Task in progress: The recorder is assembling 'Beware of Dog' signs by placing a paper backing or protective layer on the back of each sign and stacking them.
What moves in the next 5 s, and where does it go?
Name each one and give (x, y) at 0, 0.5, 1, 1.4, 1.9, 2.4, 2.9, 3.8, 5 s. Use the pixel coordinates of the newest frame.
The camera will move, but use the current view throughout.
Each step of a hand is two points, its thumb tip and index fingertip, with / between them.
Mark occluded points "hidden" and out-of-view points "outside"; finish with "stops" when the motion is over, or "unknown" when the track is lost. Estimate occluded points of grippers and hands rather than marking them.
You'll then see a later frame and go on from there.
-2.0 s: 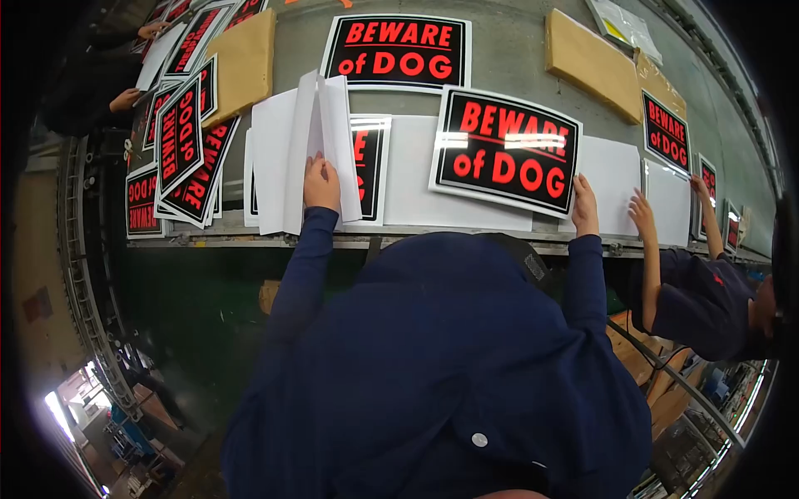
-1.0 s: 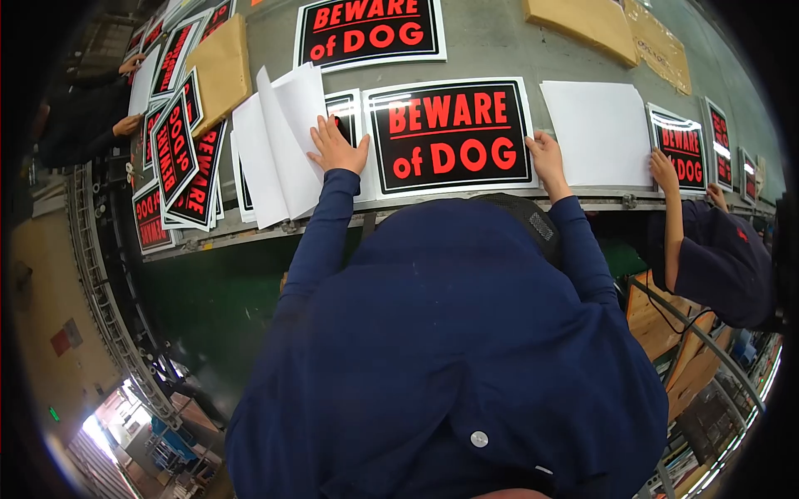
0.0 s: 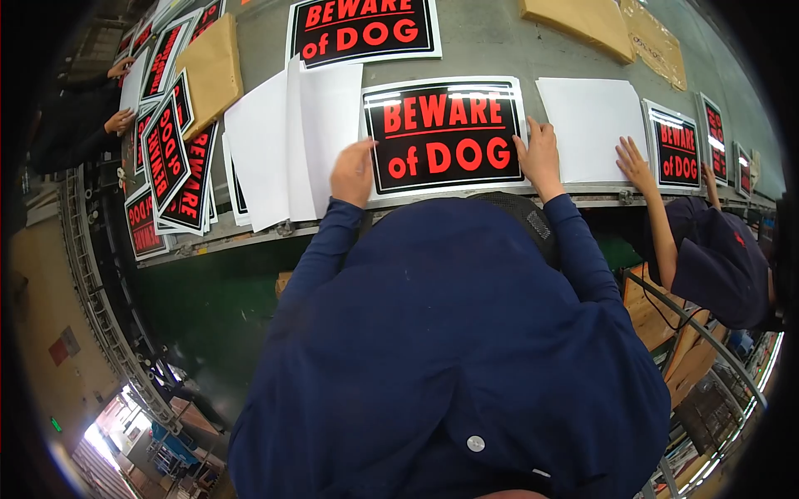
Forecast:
white paper sheet: (333, 131) (343, 127) (428, 131) (448, 131) (438, 126) stops
Beware of Dog sign: (363, 25) (363, 25) (363, 25) (363, 25) (361, 27) (376, 25) (380, 27) (384, 27) (439, 80)
left hand: (367, 153)/(374, 145) (361, 162)/(346, 139) (425, 180)/(439, 169) (421, 178)/(421, 143) (415, 185)/(411, 151) unknown
right hand: (518, 138)/(532, 121) (518, 134)/(523, 120) (494, 116)/(500, 119) (518, 126)/(521, 120) (438, 38)/(457, 44) (451, 30)/(460, 37) (456, 38)/(469, 37) (455, 27)/(453, 28) (543, 122)/(531, 109)

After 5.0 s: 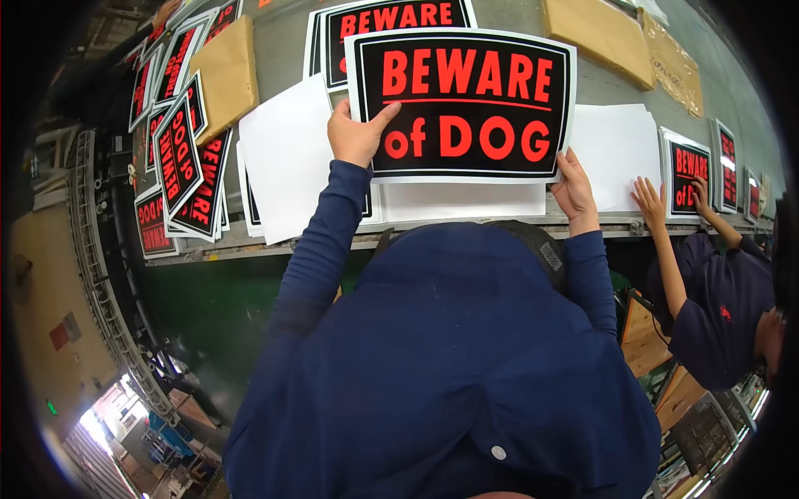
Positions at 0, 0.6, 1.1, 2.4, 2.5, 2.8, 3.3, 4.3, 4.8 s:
Beware of Dog sign: (462, 107) (453, 106) (256, 107) (186, 176) stops
stack of white paper sheets: (287, 158) (287, 158) (287, 158) (294, 163) (294, 165) (283, 158) (364, 39) (385, 37) (385, 37)
stack of Beware of Dog signs: (350, 165) (350, 165) (350, 165) (350, 165) (350, 165) (350, 165) (350, 165) (350, 165) (306, 176)
left hand: (396, 107)/(372, 103) (385, 103)/(366, 105) (221, 180)/(228, 167) (266, 196)/(260, 195) (267, 196)/(261, 196) (261, 194)/(255, 195) (325, 95)/(328, 89) (290, 134)/(290, 128) (259, 179)/(228, 187)
right hand: (562, 153)/(550, 139) (556, 151)/(546, 137) (545, 143)/(528, 140) (315, 111)/(327, 106) (306, 114)/(317, 107) (301, 124)/(300, 114) (404, 3)/outside (649, 188)/(647, 186) (456, 173)/(451, 158)

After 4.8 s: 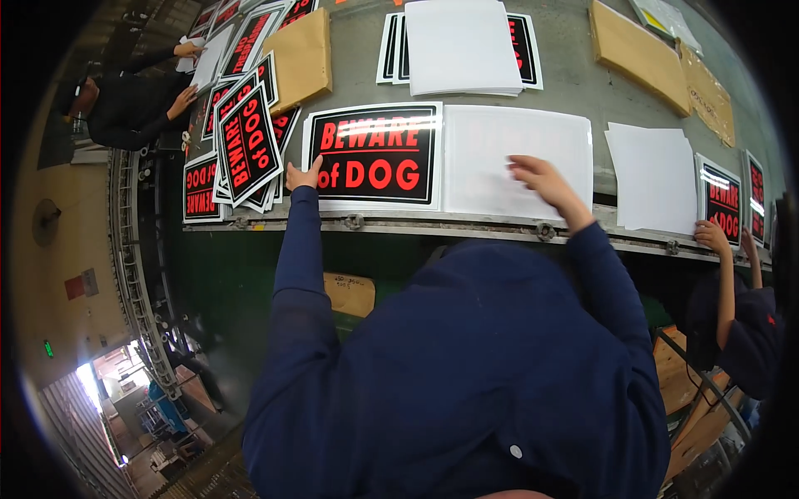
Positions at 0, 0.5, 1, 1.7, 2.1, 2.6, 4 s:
stack of Beware of Dog signs: (373, 156) (353, 154) (317, 153) (310, 126) (310, 126) (310, 126) hidden
white paper sheet: hidden hidden hidden (482, 53) (515, 64) (468, 135) (377, 154)
left hand: (321, 159)/(288, 162) (338, 162)/(318, 166) (346, 116)/(333, 97) (355, 125)/(346, 109) (403, 117)/(396, 102) (384, 126)/(378, 115) (329, 152)/(317, 144)
right hand: (515, 173)/(510, 161) (427, 172)/(452, 149) (442, 119)/(444, 96) (522, 79)/(549, 87) (566, 88)/(562, 97) (426, 156)/(431, 146) (447, 205)/(469, 175)

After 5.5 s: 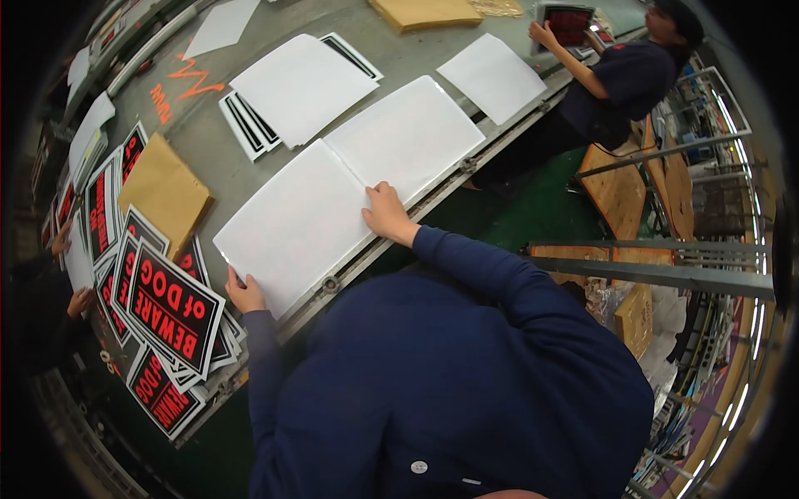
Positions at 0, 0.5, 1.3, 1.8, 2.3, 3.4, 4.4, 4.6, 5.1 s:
left hand: (249, 276)/(230, 265) (251, 272)/(231, 264) (247, 257)/(231, 250) (259, 257)/(255, 250) (262, 265)/(249, 256) (253, 264)/(249, 257) (225, 271)/(252, 262) (222, 275)/(250, 269) (234, 263)/(257, 256)
right hand: (366, 210)/(371, 192) (368, 211)/(372, 189) (448, 285)/(463, 266) (402, 299)/(419, 279) (394, 316)/(409, 298) (384, 327)/(394, 309) (402, 345)/(398, 341) (412, 354)/(408, 351) (438, 377)/(433, 374)

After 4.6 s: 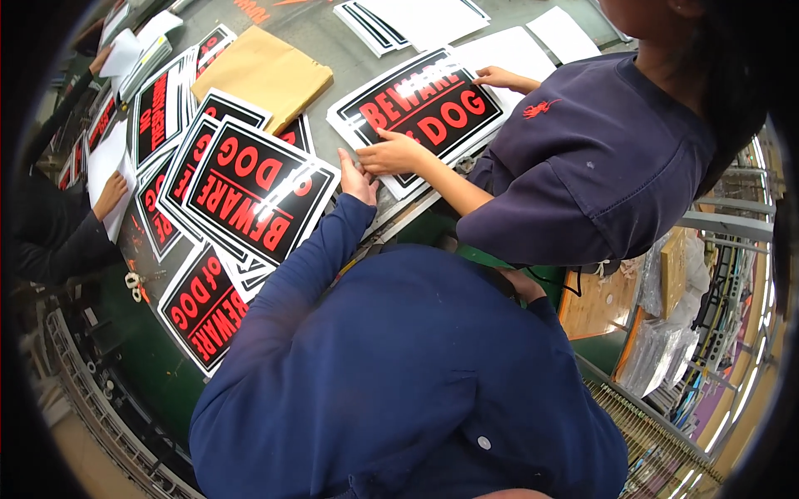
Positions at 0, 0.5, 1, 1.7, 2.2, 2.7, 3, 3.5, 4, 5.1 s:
left hand: (340, 148)/(356, 158) (362, 134)/(368, 144) (429, 80)/(439, 67) (419, 75)/(425, 58) (431, 83)/(434, 63) (434, 82)/(433, 65) (433, 82)/(433, 66) (430, 83)/(430, 66) (429, 81)/(429, 61) (440, 77)/(436, 60)
right hand: (499, 267)/(492, 268) (511, 301)/(506, 299) (526, 294)/(526, 288) (547, 299)/(546, 292) (540, 284)/(539, 281) (532, 278)/(531, 275) (531, 272)/(530, 272) (527, 269)/(525, 271) (531, 254)/(529, 249) (522, 142)/(504, 131)

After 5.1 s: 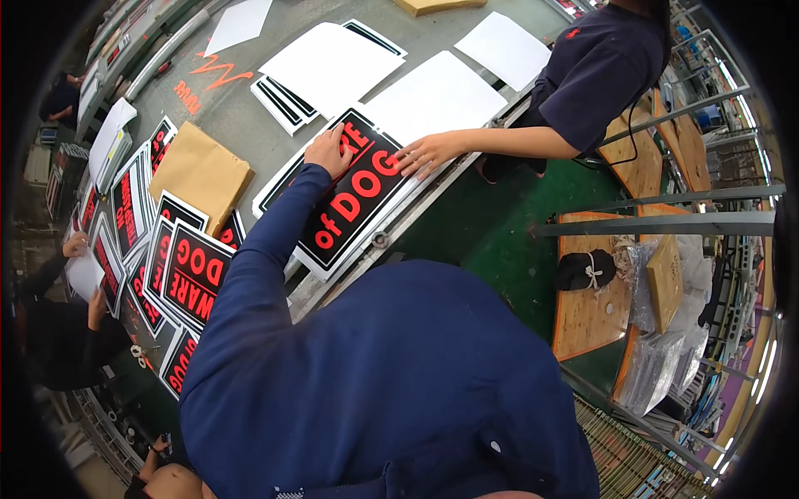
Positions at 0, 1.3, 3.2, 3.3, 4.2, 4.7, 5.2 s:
stack of white paper sheets: (330, 69) (330, 69) (301, 55) (300, 57) (306, 80) stops
Beware of Dog sign: hidden hidden (332, 80) (333, 81) (406, 19) (333, 190) (344, 202)
left hand: (348, 145)/(341, 127) (251, 266)/(244, 260) (265, 87)/(267, 87) (267, 95)/(270, 95) (270, 127)/(271, 129) (277, 243)/(273, 247) (288, 244)/(270, 255)
right hand: (439, 196)/(420, 189) (481, 244)/(475, 239) (387, 55)/(389, 60) (389, 54)/(392, 58) (503, 10)/(489, 7) (414, 154)/(420, 156) (399, 154)/(399, 132)

